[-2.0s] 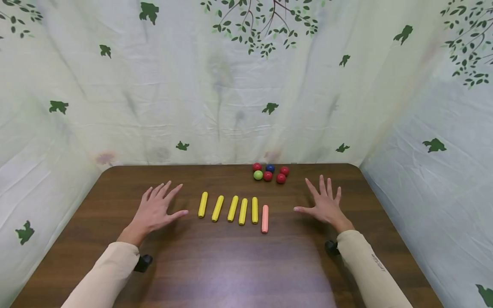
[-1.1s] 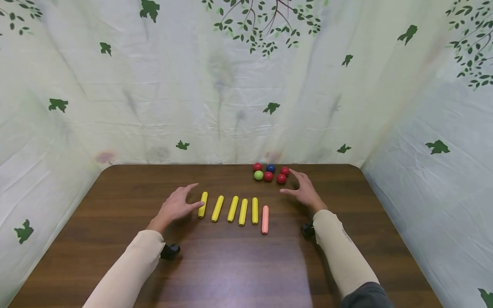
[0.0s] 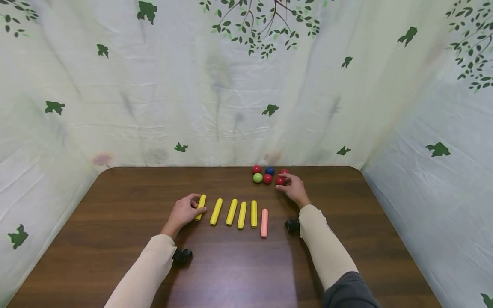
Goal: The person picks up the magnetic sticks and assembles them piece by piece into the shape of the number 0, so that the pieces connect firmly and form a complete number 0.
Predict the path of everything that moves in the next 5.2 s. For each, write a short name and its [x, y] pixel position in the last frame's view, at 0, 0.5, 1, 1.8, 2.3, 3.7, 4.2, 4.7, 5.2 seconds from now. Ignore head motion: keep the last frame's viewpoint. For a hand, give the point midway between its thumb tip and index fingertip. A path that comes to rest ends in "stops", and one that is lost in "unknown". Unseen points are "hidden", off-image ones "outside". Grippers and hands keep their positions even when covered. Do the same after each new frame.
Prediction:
yellow magnetic stick: [200, 207] [199, 204] [203, 193] [220, 182] stops
red magnetic ball: [280, 181] [282, 182] [284, 183] [285, 182] [286, 182] [238, 181] stops
left hand: [196, 203] [193, 204] [196, 194] [213, 182] stops
right hand: [270, 180] [272, 180] [274, 182] [277, 181] [279, 181] [229, 182] stops

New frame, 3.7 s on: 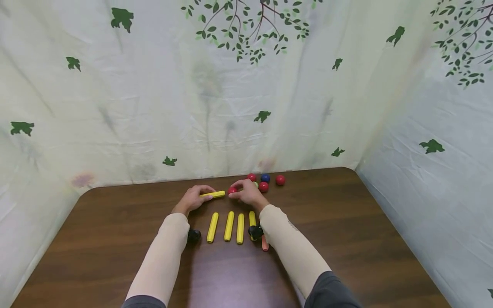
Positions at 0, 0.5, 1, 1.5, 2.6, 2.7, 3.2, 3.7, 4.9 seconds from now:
left hand: [207, 194] [206, 195] [207, 196] [204, 195] [196, 196] [196, 196] [194, 192] [196, 190] [201, 196]

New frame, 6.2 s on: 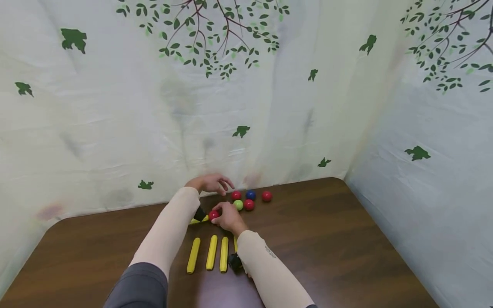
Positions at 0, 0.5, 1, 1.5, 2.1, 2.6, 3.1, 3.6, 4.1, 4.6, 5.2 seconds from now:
red magnetic ball: [236, 196] [235, 198] [222, 193] [184, 194] [163, 223] [168, 224] stops
yellow magnetic stick: [193, 255] [193, 255] [193, 255] [193, 255] [193, 255] [193, 255] [193, 255] [193, 255] [193, 255] [192, 253] [171, 250]
left hand: [222, 191] [227, 198] [217, 195] [180, 194] [155, 223] [160, 224] [164, 225] [164, 224] [163, 236] [183, 258] [161, 258]

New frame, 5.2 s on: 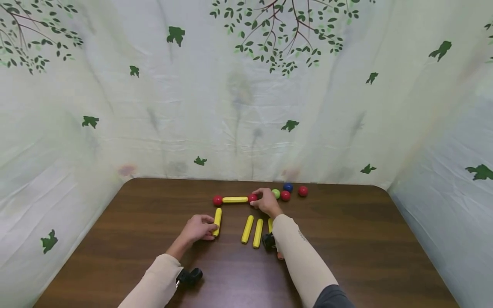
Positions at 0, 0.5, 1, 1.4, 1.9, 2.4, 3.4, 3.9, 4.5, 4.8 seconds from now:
red magnetic ball: [285, 196] [285, 196] [285, 196] [285, 196] [285, 196] [285, 196] [285, 195] [284, 197] [249, 216] [221, 230]
left hand: [210, 226] [207, 220] [208, 220] [206, 215] [211, 197] stops
right hand: [244, 199] [244, 198] [245, 198] [245, 199] [245, 199] [245, 198] [278, 194] [275, 197] [240, 216] [213, 230]

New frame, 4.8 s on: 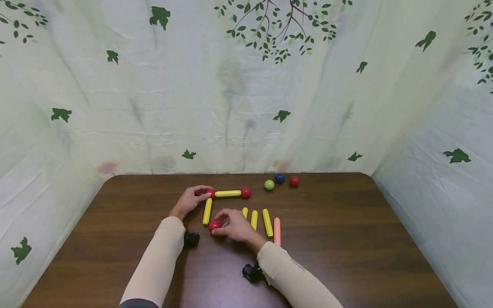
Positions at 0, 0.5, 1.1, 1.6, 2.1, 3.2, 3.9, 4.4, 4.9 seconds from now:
red magnetic ball: [215, 226] [206, 230] stops
yellow magnetic stick: [244, 214] [244, 214] [244, 214] [244, 214] [244, 214] [231, 230] [205, 256] stops
right hand: [207, 226] [198, 230] [198, 230] [198, 230] [223, 214] [220, 223] [199, 252] [195, 250] [194, 251]

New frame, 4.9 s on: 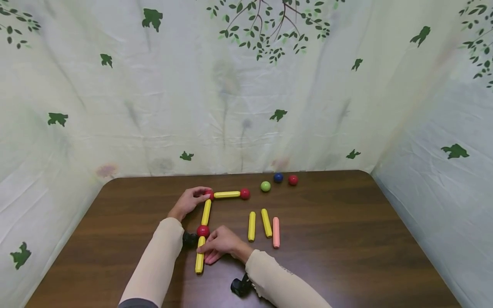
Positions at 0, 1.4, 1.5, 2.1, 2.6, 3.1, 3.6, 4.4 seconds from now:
green magnetic ball: [266, 187] [265, 185] [265, 185] [263, 189] [243, 211] [213, 258] [201, 281] [199, 282]
right hand: [193, 252] [255, 185] [256, 185] [254, 189] [235, 213] [204, 258] [190, 281] [188, 284]

